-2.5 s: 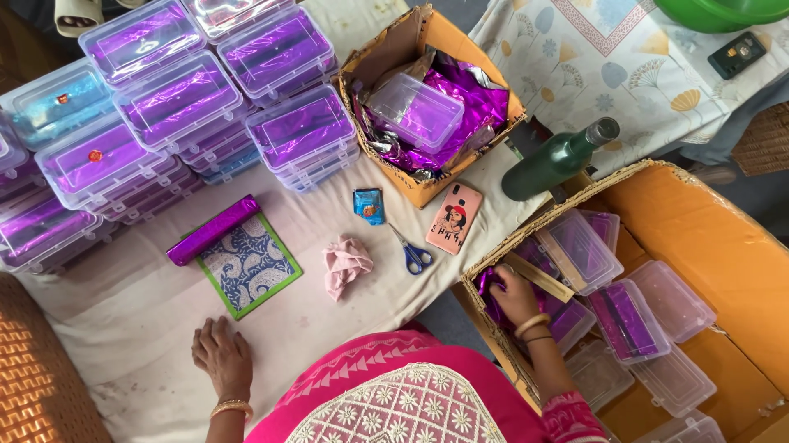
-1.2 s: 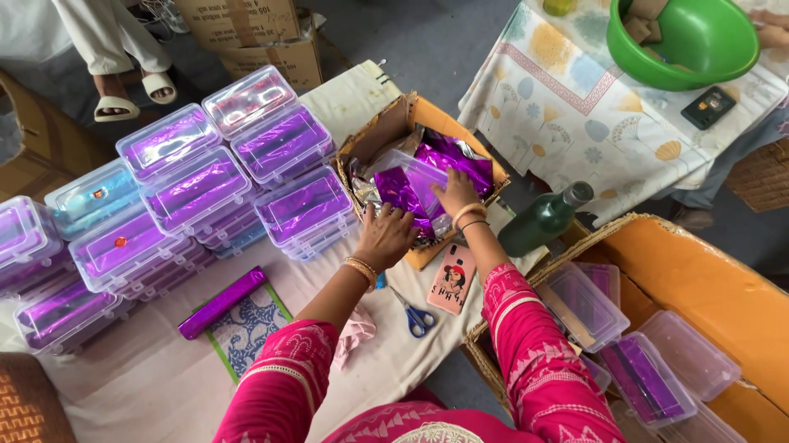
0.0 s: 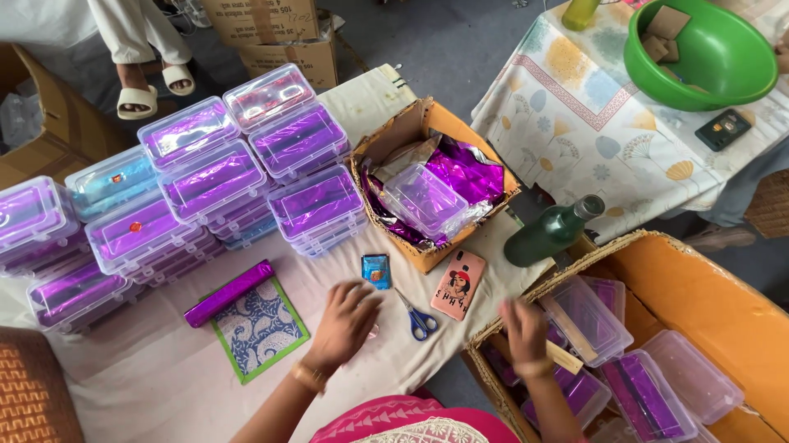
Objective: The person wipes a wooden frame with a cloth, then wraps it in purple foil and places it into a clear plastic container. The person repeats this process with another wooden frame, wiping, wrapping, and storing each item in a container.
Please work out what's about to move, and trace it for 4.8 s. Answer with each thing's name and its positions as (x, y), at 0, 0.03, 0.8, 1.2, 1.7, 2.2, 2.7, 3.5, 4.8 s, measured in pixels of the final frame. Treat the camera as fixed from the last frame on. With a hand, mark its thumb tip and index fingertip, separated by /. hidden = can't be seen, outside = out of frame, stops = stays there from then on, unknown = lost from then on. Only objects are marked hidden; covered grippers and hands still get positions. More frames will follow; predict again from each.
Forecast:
slotted wooden frame: (558, 356) (558, 356) (525, 340) (527, 353) (527, 353) (527, 353) (527, 353) (526, 353) (506, 368)
slotted wooden frame: hidden hidden (506, 378) (506, 378) (506, 378) (506, 378) (506, 378) (506, 378) (511, 400)
left hand: (377, 313)/(379, 298) (368, 323)/(370, 309) (315, 407)/(309, 382) (315, 408)/(310, 383) (315, 408)/(311, 383) (314, 407)/(310, 383) (315, 405)/(311, 380) (314, 404)/(310, 377) (312, 411)/(311, 384)
right hand: (508, 302)/(503, 314) (505, 320)/(502, 331) (531, 346)/(538, 329) (550, 332)/(564, 320) (549, 337)/(552, 325) (563, 331)/(567, 312) (540, 333)/(550, 318) (521, 342)/(527, 334) (505, 346)/(516, 334)

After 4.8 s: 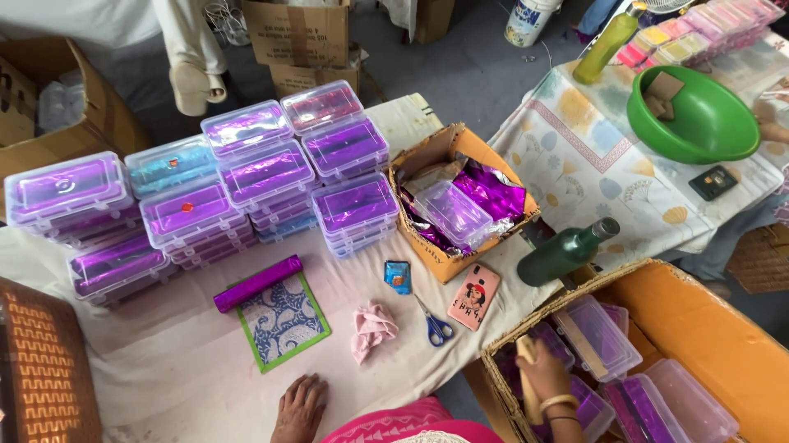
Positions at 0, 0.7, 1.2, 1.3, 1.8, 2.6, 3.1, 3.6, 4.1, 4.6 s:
slotted wooden frame: (529, 364) (297, 340) (258, 319) (247, 320) (182, 319) stops
slotted wooden frame: (531, 396) (287, 351) (232, 348) (232, 348) (232, 348) (232, 348) (232, 348) (232, 348) (232, 348) (286, 351)
pink cloth: (372, 329) (372, 329) (372, 329) (372, 329) (372, 329) (372, 329) (372, 329) (372, 329) (372, 329) (309, 328)
left hand: (322, 407)/(324, 379) outside/(281, 423) outside/(276, 428) outside/(274, 426) (251, 429)/(252, 422) outside (99, 344)/(97, 329) outside (219, 353)/(216, 335) (272, 365)/(272, 346)
right hand: (515, 357)/(525, 348) (318, 344)/(318, 325) (282, 317)/(285, 294) (281, 317)/(280, 289) (331, 331)/(333, 331) (304, 341)/(306, 338) (369, 330)/(365, 325) (304, 323)/(303, 310) (328, 309)/(329, 293) (316, 342)/(303, 328)

